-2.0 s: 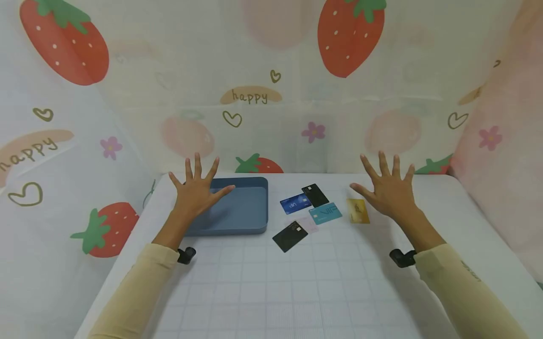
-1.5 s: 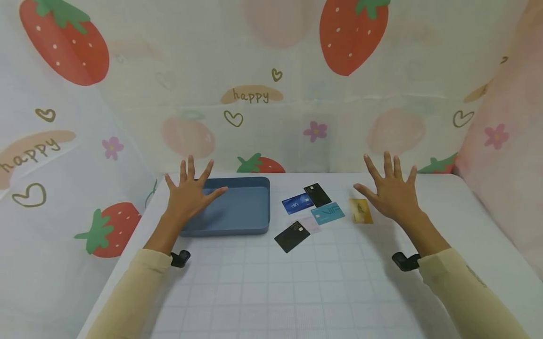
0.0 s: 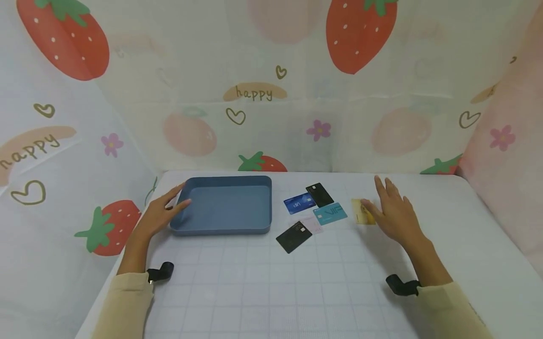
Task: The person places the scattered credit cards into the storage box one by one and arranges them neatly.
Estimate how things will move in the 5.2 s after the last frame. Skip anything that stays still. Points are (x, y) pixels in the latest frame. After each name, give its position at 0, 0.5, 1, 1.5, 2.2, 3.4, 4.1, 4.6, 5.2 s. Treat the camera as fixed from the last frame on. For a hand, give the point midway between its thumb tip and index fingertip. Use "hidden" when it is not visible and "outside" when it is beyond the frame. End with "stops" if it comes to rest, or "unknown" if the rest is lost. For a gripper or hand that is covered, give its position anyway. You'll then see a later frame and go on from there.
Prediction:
right hand: (359, 188) (361, 206) (362, 213) stops

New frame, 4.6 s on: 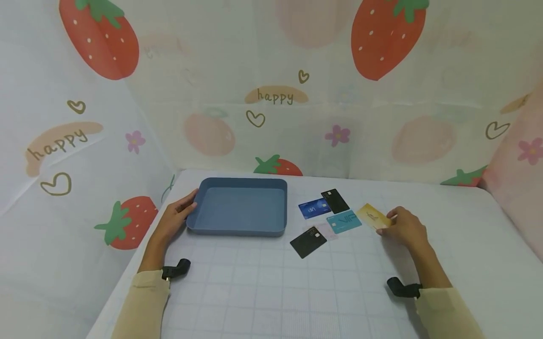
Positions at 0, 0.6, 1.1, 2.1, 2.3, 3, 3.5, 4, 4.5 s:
gold credit card: (373, 218) (374, 218) (377, 218) (372, 208) (368, 207) (349, 213) (336, 220) (325, 227) (313, 234)
right hand: (373, 222) (374, 220) (378, 214) (375, 202) (371, 202) (354, 205) (341, 210) (329, 215) (317, 221)

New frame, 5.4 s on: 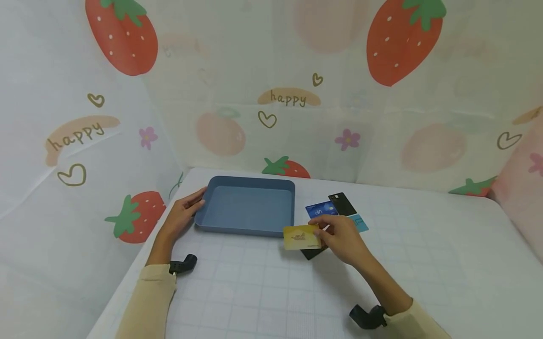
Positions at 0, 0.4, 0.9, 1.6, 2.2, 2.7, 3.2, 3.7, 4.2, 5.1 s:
gold credit card: (302, 237) (293, 231) (283, 219) (271, 206) (259, 199) (251, 195) (244, 196) (240, 199) (242, 203) (238, 200)
right hand: (306, 225) (298, 219) (288, 207) (277, 196) (265, 189) (258, 187) (251, 188) (247, 190) stops

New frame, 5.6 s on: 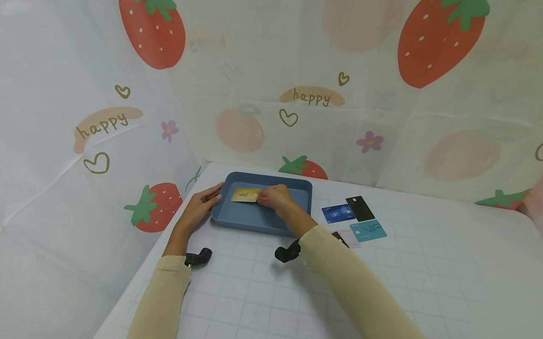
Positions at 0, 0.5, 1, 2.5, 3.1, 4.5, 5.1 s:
right hand: (258, 191) (252, 189) (253, 188) (259, 199) (278, 209) (324, 222) (325, 231)

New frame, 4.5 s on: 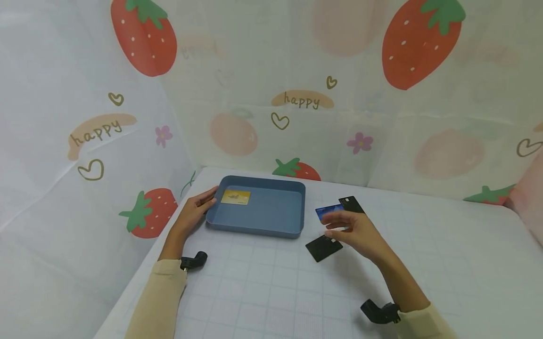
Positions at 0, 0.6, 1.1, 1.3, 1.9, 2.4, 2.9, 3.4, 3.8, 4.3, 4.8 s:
black credit card: (323, 247) (323, 247) (328, 244) (330, 243) (330, 245) (331, 247) (333, 251) (332, 251) (333, 251) (335, 252) (338, 253)
right hand: (316, 222) (318, 231) (319, 236) (320, 238) (318, 239) (319, 243) (320, 247) (319, 246) (320, 245) (324, 243) (326, 245)

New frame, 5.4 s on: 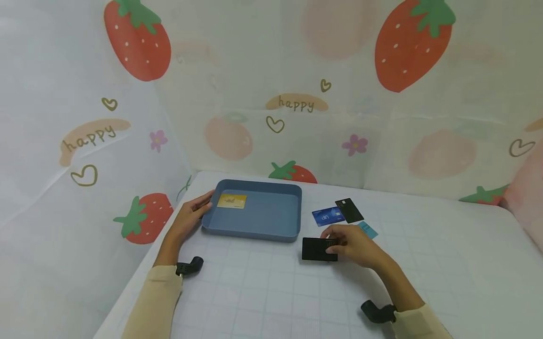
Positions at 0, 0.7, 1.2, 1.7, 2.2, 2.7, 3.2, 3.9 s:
black credit card: (320, 250) (311, 239) (298, 231) (287, 216) (278, 206) (270, 200) (266, 199) (265, 202)
right hand: (317, 241) (309, 230) (298, 223) (287, 209) (279, 199) (271, 195) (266, 193) (265, 195)

